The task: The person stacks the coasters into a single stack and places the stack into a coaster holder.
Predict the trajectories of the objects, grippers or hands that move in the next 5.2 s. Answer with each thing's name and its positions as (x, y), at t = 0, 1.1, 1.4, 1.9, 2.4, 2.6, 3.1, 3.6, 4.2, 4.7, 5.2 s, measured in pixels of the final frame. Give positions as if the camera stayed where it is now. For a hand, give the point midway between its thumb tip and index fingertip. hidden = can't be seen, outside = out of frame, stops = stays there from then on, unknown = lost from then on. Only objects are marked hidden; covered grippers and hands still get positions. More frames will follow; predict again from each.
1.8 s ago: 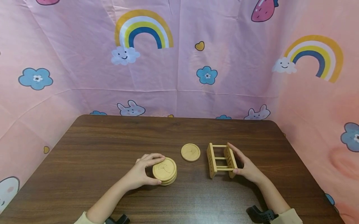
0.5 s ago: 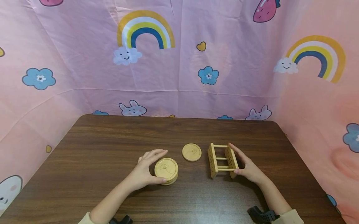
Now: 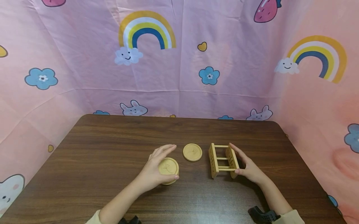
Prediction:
left hand: (172, 161) (197, 152) (196, 151) (193, 148) (191, 148) (190, 148) (190, 149) (190, 150) (191, 150) (192, 149) (195, 148)

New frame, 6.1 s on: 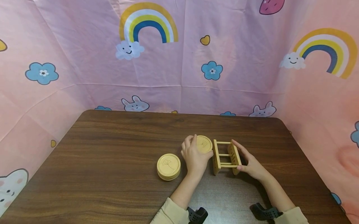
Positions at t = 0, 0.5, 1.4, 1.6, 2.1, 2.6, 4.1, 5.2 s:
round wooden coaster: (204, 144) (205, 141) (199, 145) (195, 148) (177, 156) (167, 161) stops
left hand: (198, 143) (200, 139) (195, 143) (192, 147) (176, 156) (166, 161) stops

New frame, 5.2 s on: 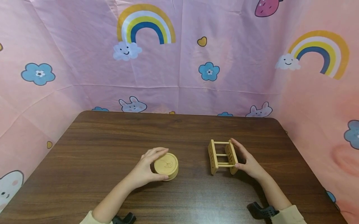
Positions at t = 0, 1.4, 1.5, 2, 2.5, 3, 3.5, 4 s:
left hand: (164, 163) (152, 158) (151, 158) (152, 159) (152, 158) (156, 157) (157, 155) (160, 156)
right hand: (226, 151) (221, 151) (217, 153) (197, 165) (182, 168) (174, 168) (168, 170) (165, 170)

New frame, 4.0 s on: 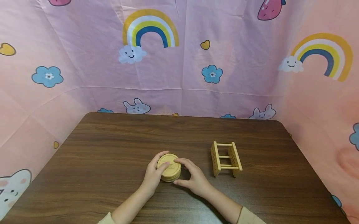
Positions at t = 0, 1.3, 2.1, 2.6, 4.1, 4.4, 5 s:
stack of round wooden coasters: (169, 168) (170, 168) (173, 167) (176, 166) (174, 162) (174, 160) (179, 158)
left hand: (163, 158) (163, 158) (168, 156) (173, 159) (171, 157) (169, 154) (170, 152)
right hand: (168, 171) (168, 171) (171, 169) (173, 169) (175, 163) (176, 162) (176, 160)

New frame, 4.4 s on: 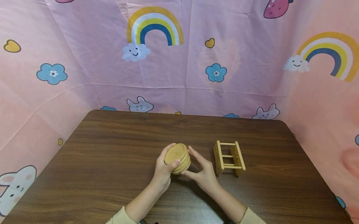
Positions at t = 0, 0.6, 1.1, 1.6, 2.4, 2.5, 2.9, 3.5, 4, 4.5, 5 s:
stack of round wooden coasters: (178, 159) (182, 157) (184, 157) (186, 158) (187, 159) (188, 159) (189, 159) (191, 159) (191, 160) (194, 159) (198, 158)
left hand: (173, 152) (174, 150) (174, 151) (175, 150) (177, 151) (178, 151) (179, 153) (183, 153) (184, 156) (188, 155) (192, 157)
right hand: (179, 160) (180, 158) (180, 159) (182, 157) (182, 159) (183, 159) (182, 160) (183, 161) (184, 163) (187, 162) (189, 163)

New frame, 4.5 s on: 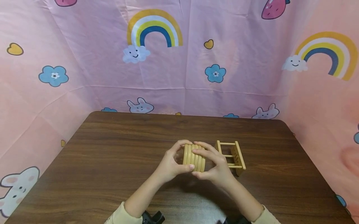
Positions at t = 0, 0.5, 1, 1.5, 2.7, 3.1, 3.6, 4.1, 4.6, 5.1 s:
stack of round wooden coasters: (194, 158) (198, 157) (204, 157) (212, 153) (230, 146) (232, 146) (232, 145) (235, 147) (235, 150) (234, 151)
left hand: (188, 155) (192, 156) (198, 155) (207, 151) (225, 144) (228, 142) (228, 141) (231, 142) (231, 144) (230, 146)
right hand: (187, 162) (190, 162) (196, 161) (202, 157) (222, 150) (224, 148) (225, 147) (228, 148) (228, 149) (227, 151)

